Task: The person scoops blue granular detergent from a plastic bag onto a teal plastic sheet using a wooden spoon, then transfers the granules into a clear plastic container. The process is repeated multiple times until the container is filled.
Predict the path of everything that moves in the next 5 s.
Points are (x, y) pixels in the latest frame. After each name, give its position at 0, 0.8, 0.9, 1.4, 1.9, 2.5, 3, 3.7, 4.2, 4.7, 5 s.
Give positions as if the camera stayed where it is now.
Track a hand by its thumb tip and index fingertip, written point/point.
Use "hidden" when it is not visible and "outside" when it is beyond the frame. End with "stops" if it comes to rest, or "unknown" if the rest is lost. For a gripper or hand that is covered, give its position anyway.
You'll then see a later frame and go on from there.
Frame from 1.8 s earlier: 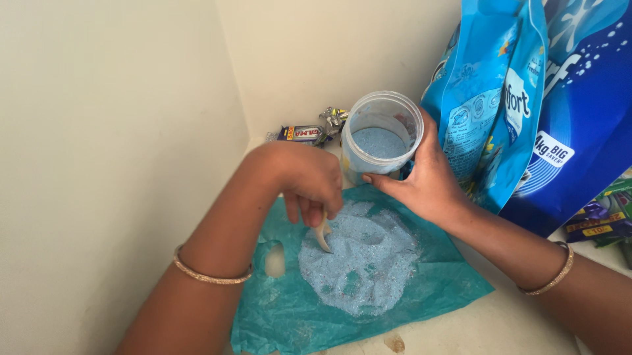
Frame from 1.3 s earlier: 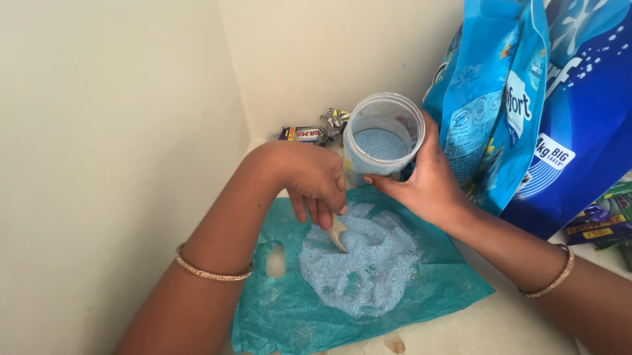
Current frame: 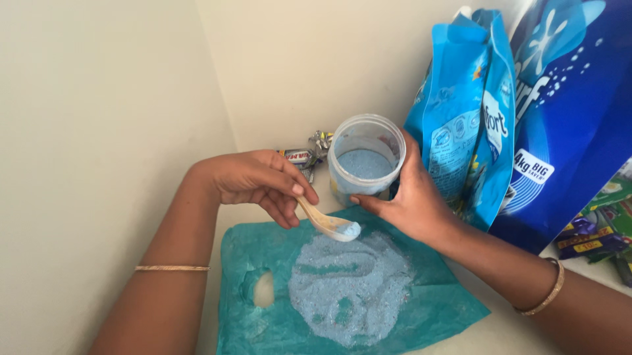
wooden spoon: (328, 222) (355, 154) (360, 152) (310, 203) (315, 210) (331, 213) (341, 226) (354, 240) (361, 244) (337, 201) (340, 148)
left hand: (298, 190)/(312, 200) (339, 117)/(327, 140) (338, 114)/(330, 138) (292, 160)/(288, 167) (302, 190)/(307, 190) (314, 206)/(313, 205) (329, 210)/(326, 220) (339, 223)/(345, 227) (342, 220)/(343, 227) (302, 174)/(315, 181) (298, 129)/(312, 139)
right hand: (354, 198)/(391, 125) (359, 199)/(394, 126) (359, 199)/(394, 126) (360, 199)/(393, 125) (356, 200)/(394, 126) (353, 198)/(392, 125) (356, 197)/(395, 126) (361, 196)/(395, 126) (358, 196)/(397, 125) (366, 201)/(404, 128) (365, 203)/(406, 128)

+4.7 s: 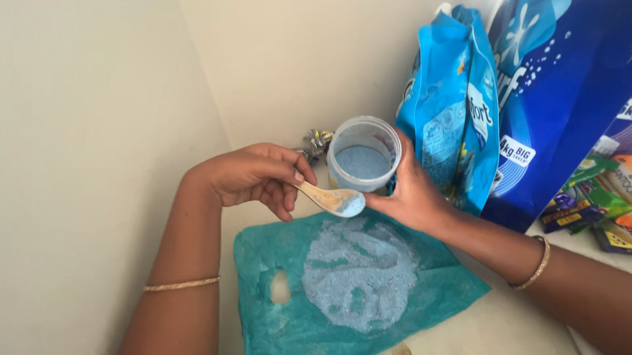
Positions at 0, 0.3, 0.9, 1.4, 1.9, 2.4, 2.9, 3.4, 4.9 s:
wooden spoon: (332, 199) (331, 148) (362, 140) (349, 158) (348, 154) (265, 150) (340, 215) (363, 232) (332, 167)
left hand: (297, 175)/(309, 181) (290, 133)/(304, 141) (326, 143)/(345, 128) (313, 155)/(339, 142) (317, 160)/(337, 138) (249, 125)/(258, 139) (319, 201)/(326, 200) (343, 222)/(345, 227) (294, 138)/(298, 155)

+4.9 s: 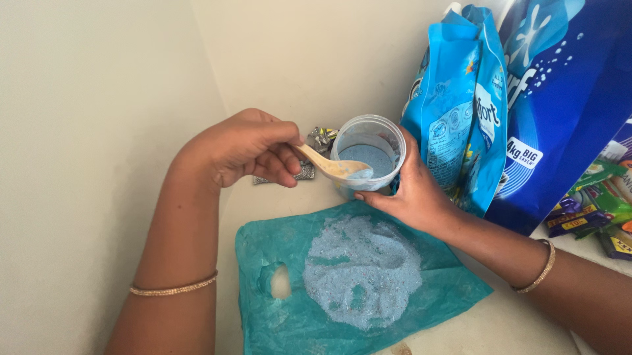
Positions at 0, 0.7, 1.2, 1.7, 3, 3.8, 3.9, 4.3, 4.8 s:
wooden spoon: (335, 167) (367, 151) (360, 141) (355, 177) (367, 233) (327, 225) (326, 215) (316, 170) (345, 148)
left hand: (297, 136)/(301, 153) (333, 140)/(354, 130) (322, 139)/(340, 131) (317, 145)/(339, 146) (332, 220)/(353, 218) (304, 187)/(317, 199) (297, 178)/(311, 187) (278, 121)/(290, 136) (328, 98)/(314, 132)

